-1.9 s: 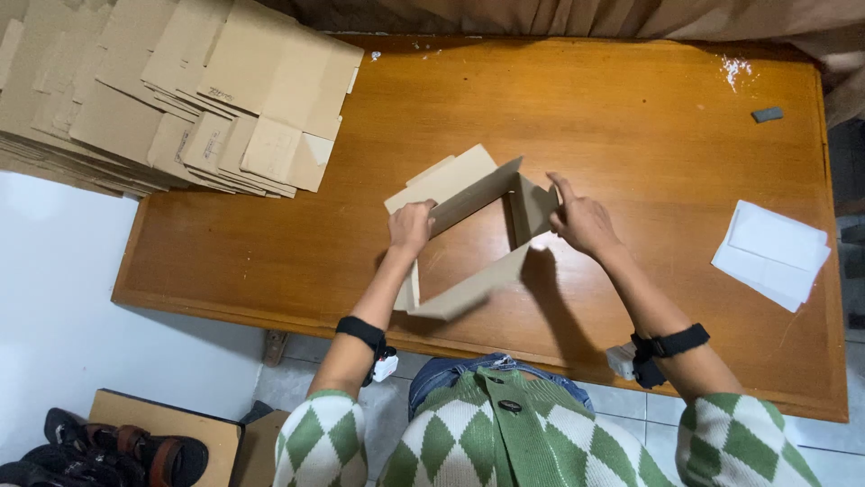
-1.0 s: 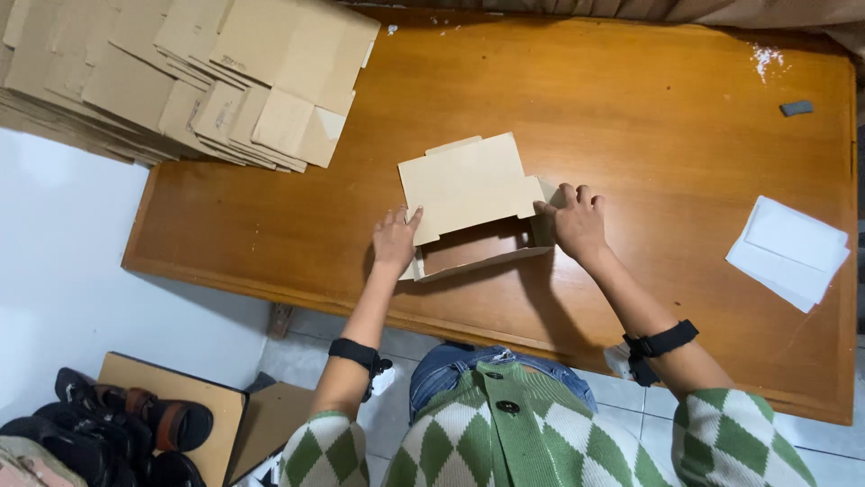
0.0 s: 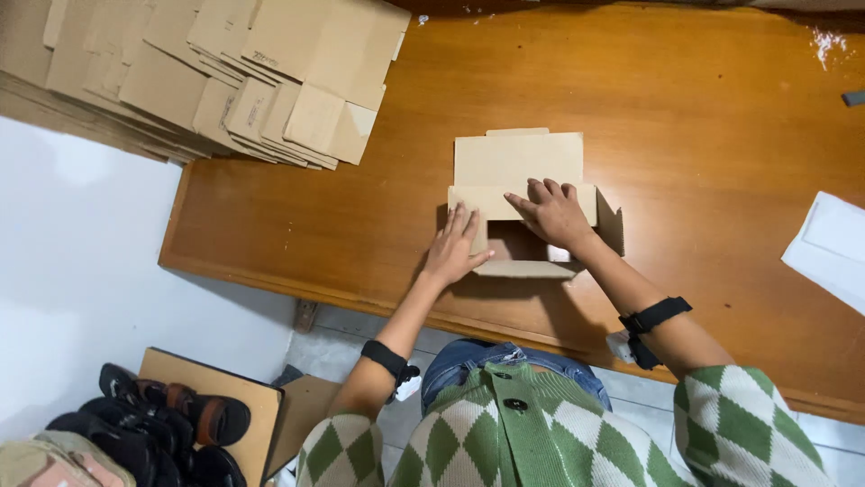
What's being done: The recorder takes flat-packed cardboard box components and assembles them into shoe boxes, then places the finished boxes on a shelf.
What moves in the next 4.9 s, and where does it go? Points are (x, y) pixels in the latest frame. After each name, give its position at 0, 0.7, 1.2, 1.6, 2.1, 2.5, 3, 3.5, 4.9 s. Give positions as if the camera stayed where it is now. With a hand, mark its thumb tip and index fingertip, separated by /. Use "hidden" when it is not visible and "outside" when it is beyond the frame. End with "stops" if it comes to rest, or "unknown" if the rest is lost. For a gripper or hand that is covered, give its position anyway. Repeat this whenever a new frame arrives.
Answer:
brown cardboard shoe box: (522, 221) (518, 230) (522, 226) (513, 229) (519, 224) (522, 228) (538, 215) (537, 215) (581, 154)
left hand: (491, 253)/(474, 207) (477, 253)/(479, 223) (478, 240)/(460, 194) (478, 233)/(471, 183) (496, 232)/(473, 187) (494, 230)/(477, 187) (466, 266)/(459, 219) (490, 256)/(480, 216) (495, 233)/(465, 166)
right hand: (524, 217)/(508, 195) (520, 211)/(508, 195) (539, 225)/(524, 185) (588, 264)/(583, 218) (558, 250)/(564, 228) (572, 242)/(568, 222) (608, 258)/(612, 212) (605, 252)/(594, 217) (657, 207)/(693, 142)

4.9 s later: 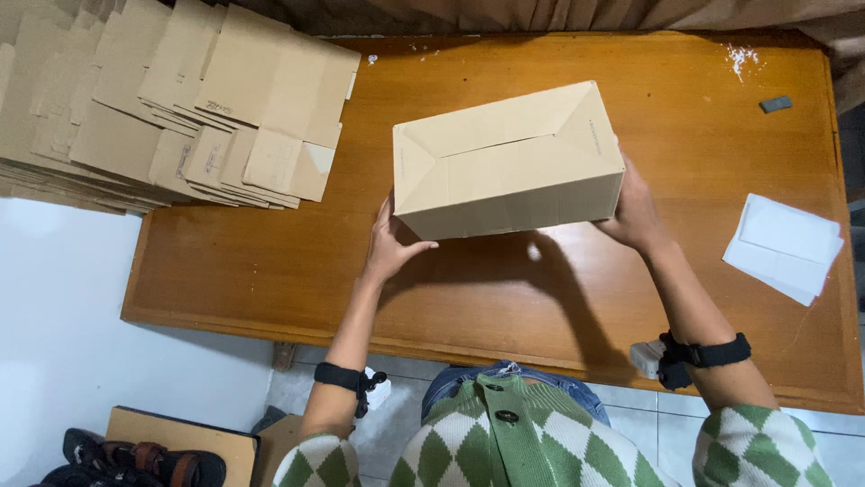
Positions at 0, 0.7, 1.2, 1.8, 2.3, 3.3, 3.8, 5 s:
brown cardboard shoe box: (507, 162) (503, 264) (500, 239) (489, 232) (532, 252) (487, 241) (426, 220) outside
left hand: (438, 245)/(403, 185) (438, 223)/(432, 228) (410, 237)/(385, 223) (376, 228)/(377, 213) (526, 287)/(512, 253) (507, 318)/(487, 277) (454, 286)/(398, 263) (6, 9)/outside
right hand: (583, 205)/(604, 141) (583, 229)/(589, 249) (573, 233)/(594, 227) (577, 235)/(570, 227) (582, 218)/(573, 203) (514, 221)/(521, 211) (476, 234)/(463, 199) outside

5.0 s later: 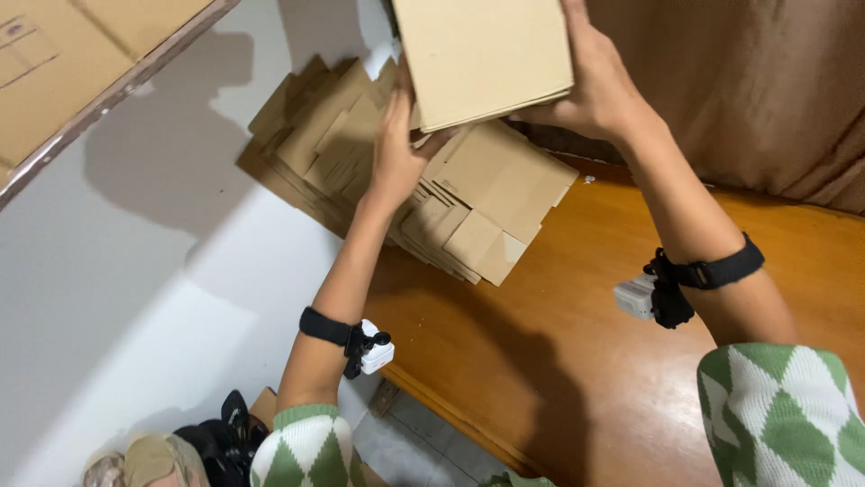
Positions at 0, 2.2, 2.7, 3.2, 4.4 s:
brown cardboard shoe box: (484, 54) outside outside outside hidden
right hand: (515, 108)/outside outside outside (527, 147)/(544, 84) (547, 238)/(549, 231)

